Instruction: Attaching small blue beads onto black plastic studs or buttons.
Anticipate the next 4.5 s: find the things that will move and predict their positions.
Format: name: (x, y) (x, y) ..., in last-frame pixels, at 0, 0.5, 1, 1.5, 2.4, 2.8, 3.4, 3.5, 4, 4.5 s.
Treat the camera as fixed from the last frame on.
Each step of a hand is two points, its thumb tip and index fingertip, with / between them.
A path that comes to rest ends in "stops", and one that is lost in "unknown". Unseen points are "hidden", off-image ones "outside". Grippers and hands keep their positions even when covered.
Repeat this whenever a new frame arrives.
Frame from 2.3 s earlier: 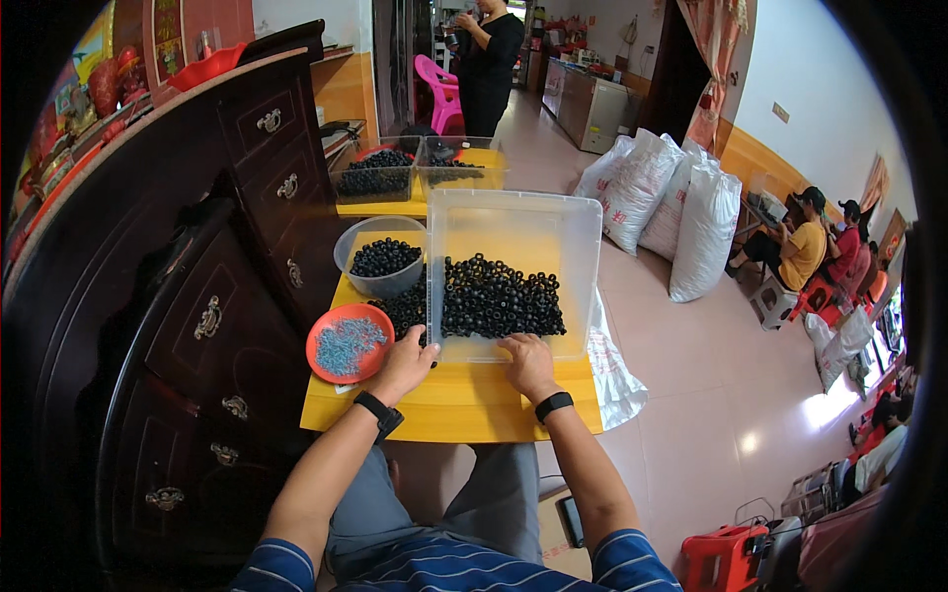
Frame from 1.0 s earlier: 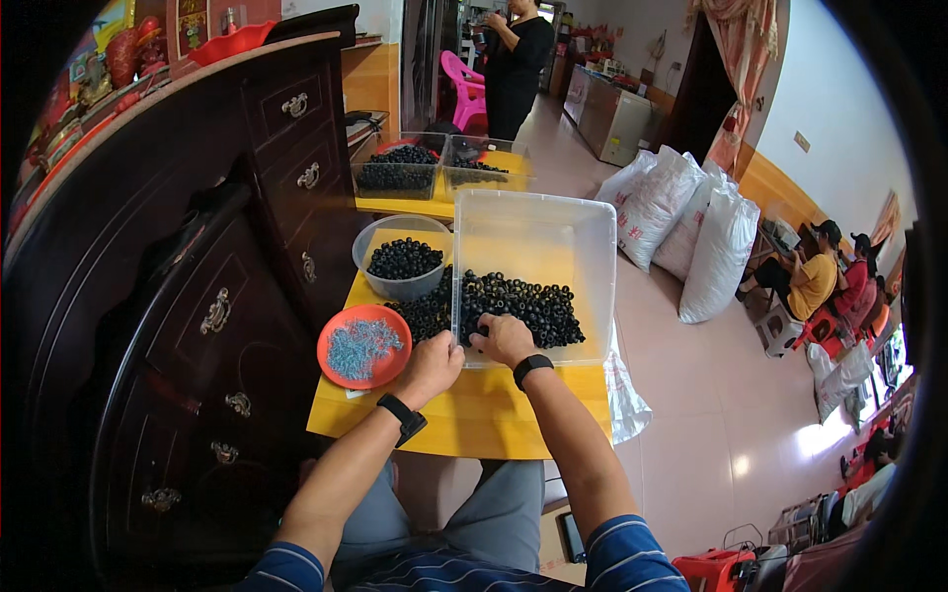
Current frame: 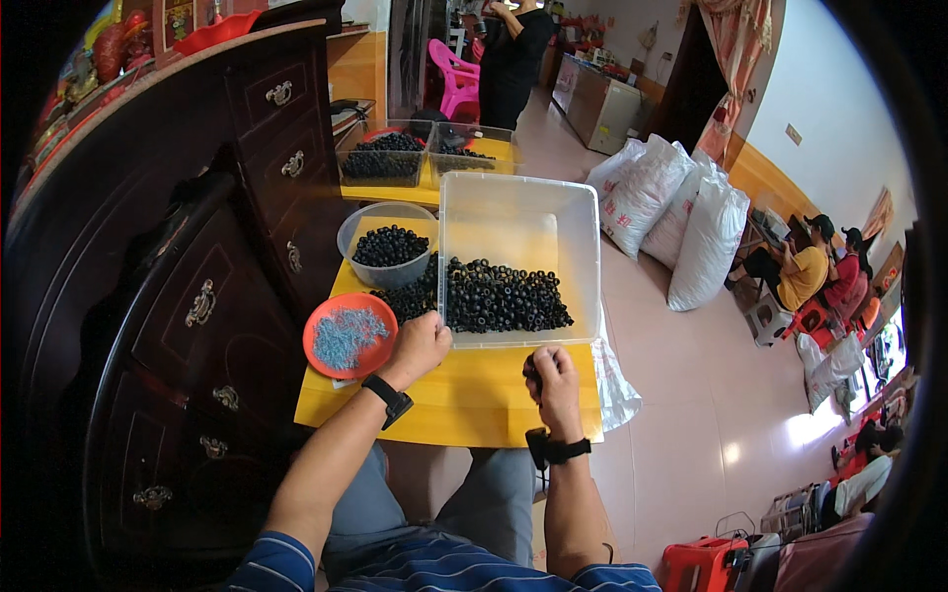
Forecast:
large clear plastic bin: (520, 260) (524, 265) (533, 275) (533, 282) (532, 277) (535, 276) (537, 273) (536, 274) (533, 269) (545, 273)
handful of black plastic parts: (532, 369) (513, 370) (518, 387) (518, 377) (513, 318) hidden hidden hidden hidden hidden
left hand: (446, 330)/(438, 333) (446, 334)/(438, 336) (448, 339)/(442, 334) (443, 339)/(435, 339) (442, 335)/(436, 336) (444, 335)/(437, 338) (445, 333)/(439, 336) (444, 335)/(438, 338) (431, 358)/(425, 351) (441, 357)/(433, 349)
right hand: (538, 349)/(535, 357) (502, 368)/(508, 367) (516, 368)/(515, 377) (519, 356)/(516, 361) (502, 318)/(510, 309) (512, 329)/(511, 304) (586, 319)/(603, 303) (585, 317)/(595, 305) (587, 306)/(590, 297) (600, 311)/(602, 301)

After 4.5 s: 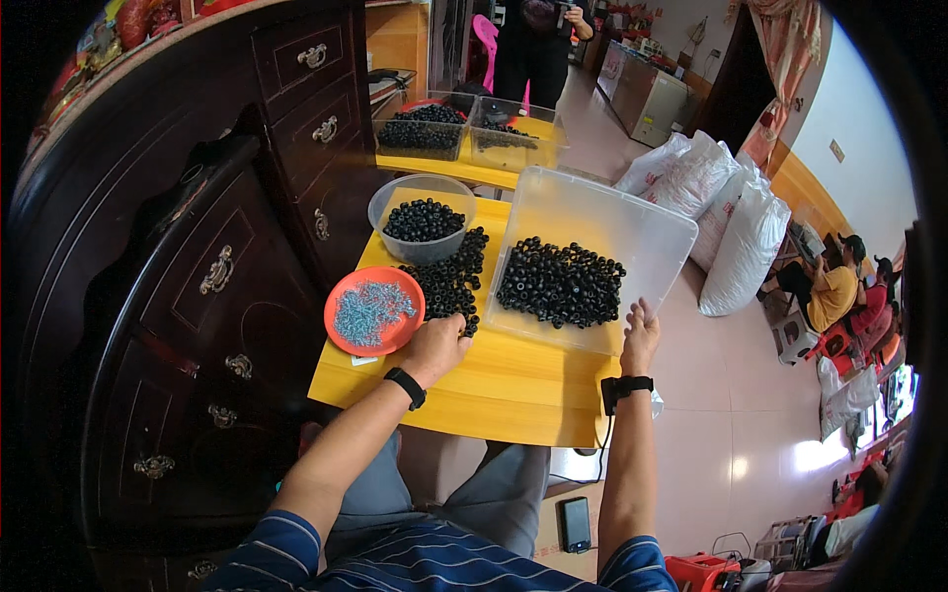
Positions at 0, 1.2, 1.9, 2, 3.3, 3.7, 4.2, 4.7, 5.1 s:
large clear plastic bin: (584, 262) (569, 258) (559, 253) stops
left hand: (469, 340)/(460, 331) (488, 372)/(486, 347) (476, 387)/(476, 363) (477, 390)/(476, 365) (460, 424)/(460, 399) (458, 418)/(459, 393) (462, 411)/(464, 388) (509, 387)/(515, 371) (523, 376)/(530, 368)
right hand: (636, 308)/(639, 298) (616, 309)/(621, 296) (583, 335)/(599, 317) (578, 334)/(595, 314) (527, 353)/(549, 326) (541, 365)/(558, 343) (539, 377)/(551, 346) (557, 392)/(562, 372) (548, 386)/(551, 374)

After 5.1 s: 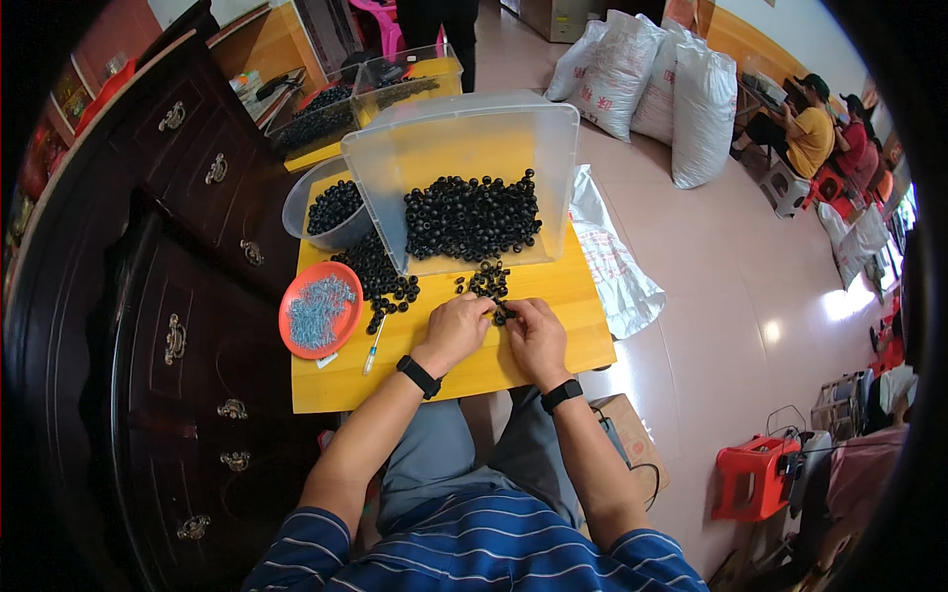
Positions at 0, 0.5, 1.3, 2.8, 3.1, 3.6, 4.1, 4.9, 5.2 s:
round black plastic stud: (510, 312) (512, 304) (534, 293) (443, 376) (476, 357) (490, 341) (464, 342) (434, 338) (459, 344)
small black plastic cap: hidden hidden hidden hidden hidden (472, 295) (444, 330) (435, 341) (453, 347)
left hand: (487, 319)/(492, 308) (497, 311)/(500, 301) (455, 330)/(452, 330) (438, 379)/(435, 371) (456, 351)/(456, 338) (479, 315)/(482, 307) (440, 337)/(443, 329) (432, 344)/(434, 339) (450, 351)/(449, 343)
right hand: (516, 321)/(514, 307) (519, 314)/(519, 303) (534, 301)/(535, 290) (451, 376)/(441, 371) (484, 356)/(473, 349) (499, 341)/(488, 332) (481, 341)/(472, 334) (446, 334)/(439, 333) (467, 342)/(459, 337)

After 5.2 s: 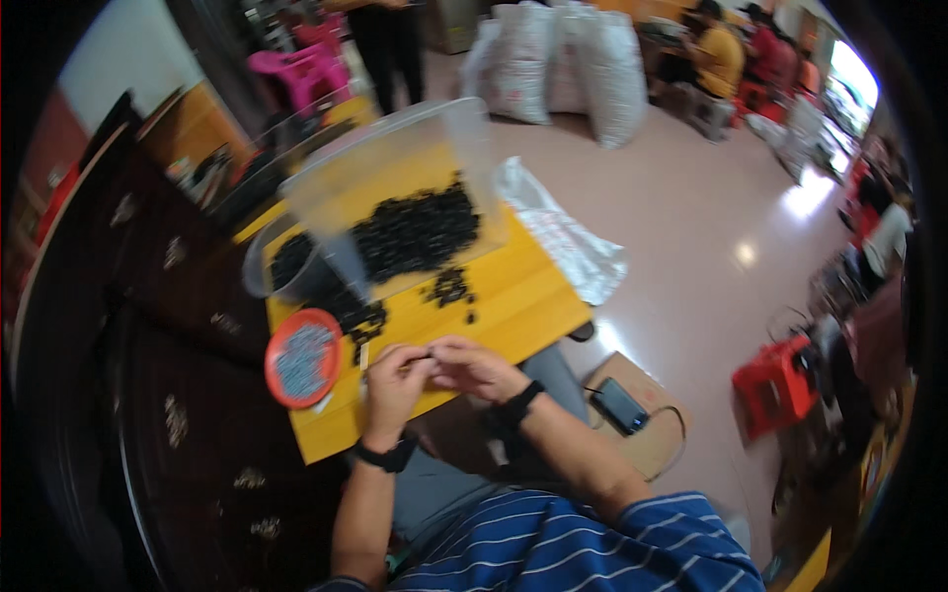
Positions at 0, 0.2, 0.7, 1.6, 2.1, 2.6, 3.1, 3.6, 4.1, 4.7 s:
round black plastic stud: (431, 354) (423, 359) (422, 358) (422, 379) (427, 383) (426, 382) (422, 383) (420, 384) (418, 388) (414, 390)
small black plastic cap: (425, 357) (417, 362) (418, 361) (420, 380) (425, 383) (425, 382) (420, 383) (418, 384) (416, 388) (413, 390)
left hand: (424, 361)/(421, 355) (419, 366)/(415, 360) (417, 369)/(414, 363) (426, 392)/(426, 372) (430, 393)/(429, 379) (429, 393)/(428, 379) (428, 391)/(428, 379) (422, 391)/(424, 378) (419, 393)/(420, 382) (416, 396)/(415, 384)
right hand: (437, 349)/(429, 348) (433, 352)/(424, 351) (432, 354)/(424, 351) (429, 370)/(433, 367) (434, 374)/(437, 372) (432, 373)/(434, 370) (428, 378)/(430, 372) (427, 377)/(430, 375) (425, 384)/(427, 380) (421, 386)/(422, 382)

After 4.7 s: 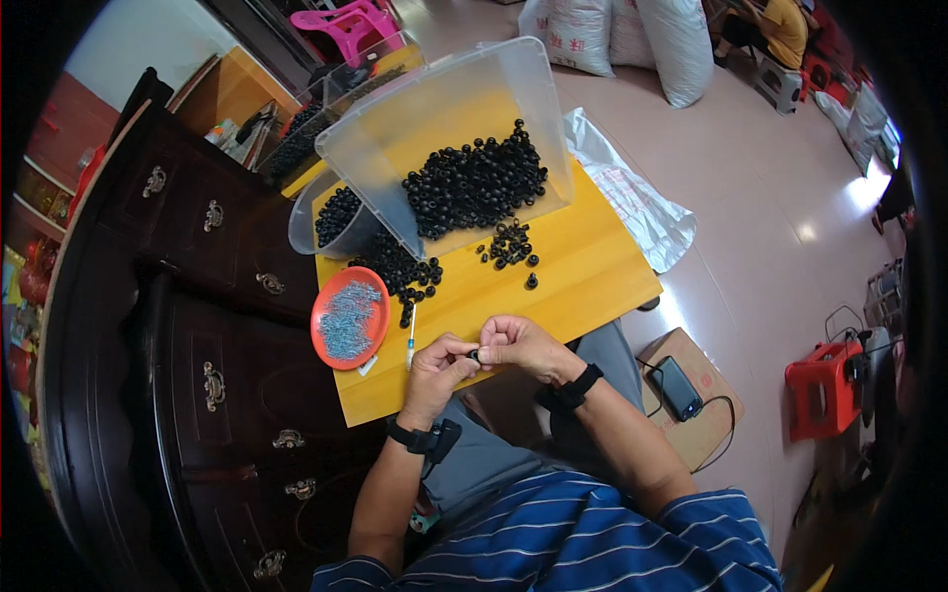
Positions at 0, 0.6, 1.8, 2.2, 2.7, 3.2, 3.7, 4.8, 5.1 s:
round black plastic stud: (474, 355) (403, 315) hidden hidden hidden hidden hidden hidden hidden
small black plastic cap: (472, 355) (403, 315) hidden hidden hidden hidden hidden hidden hidden
round black plastic stud: (530, 281) (530, 281) (546, 277) (548, 277) (549, 271) (528, 277) (503, 298) (501, 326) (510, 327)
small black plastic cap: hidden hidden hidden hidden hidden (491, 252) (464, 291) (473, 340) (452, 338)
small black plastic cap: hidden hidden hidden hidden hidden (482, 261) (461, 337) stops
left hand: (476, 361)/(476, 348) (402, 324)/(401, 316) (514, 269)/(516, 258) (509, 264)/(512, 255) (524, 260)/(518, 257) (497, 272)/(490, 267) (466, 300)/(469, 294) (475, 347)/(469, 340) (455, 343)/(453, 336)
right hand: (482, 352)/(484, 347) (501, 324)/(504, 319) (545, 282)/(552, 277) (553, 278)/(552, 272) (556, 272)/(548, 267) (535, 270)/(526, 273) (513, 291)/(507, 291) (510, 316)/(506, 316) (522, 316)/(511, 316)

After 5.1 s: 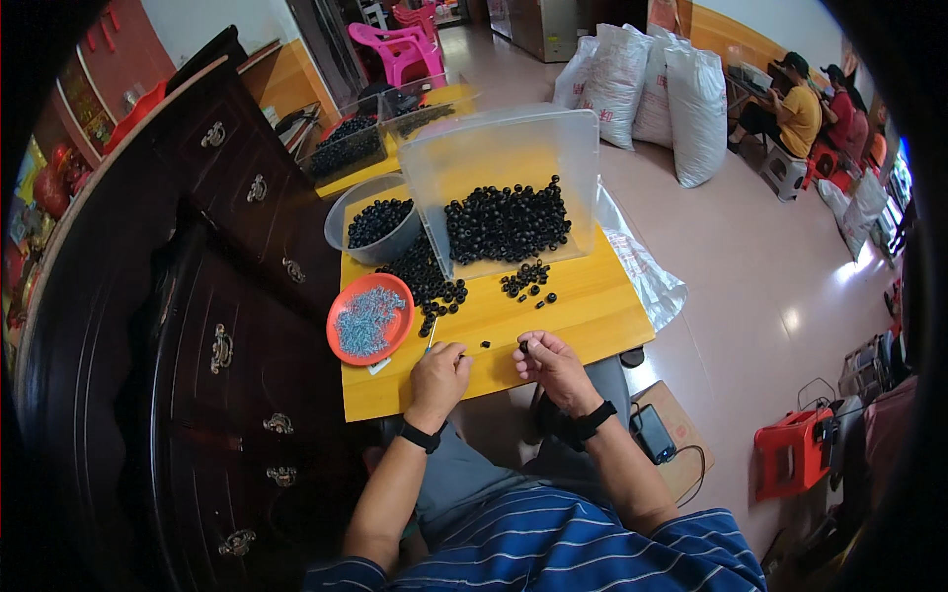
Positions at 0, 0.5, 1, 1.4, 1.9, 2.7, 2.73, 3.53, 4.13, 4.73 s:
round black plastic stud: (524, 346) (518, 343) (492, 356) (489, 361) (501, 346) (497, 350) (495, 349) stops
small black plastic cap: (462, 354) (461, 357) (486, 357) (486, 361) (459, 361) (466, 354) (466, 354) (474, 350) (478, 354) (484, 353)
left hand: (465, 358)/(464, 351) (466, 361)/(464, 357) (482, 361)/(483, 354) (491, 366)/(488, 355) (446, 355)/(444, 344) (470, 358)/(469, 350) (470, 358)/(469, 350) (475, 353)/(472, 345) (478, 357)/(476, 349) (482, 359)/(478, 352)
right hand: (533, 340)/(522, 340) (528, 341)/(516, 339) (503, 352)/(492, 348) (499, 358)/(489, 356) (511, 343)/(498, 340) (507, 345)/(494, 343) (506, 345)/(493, 344) stops

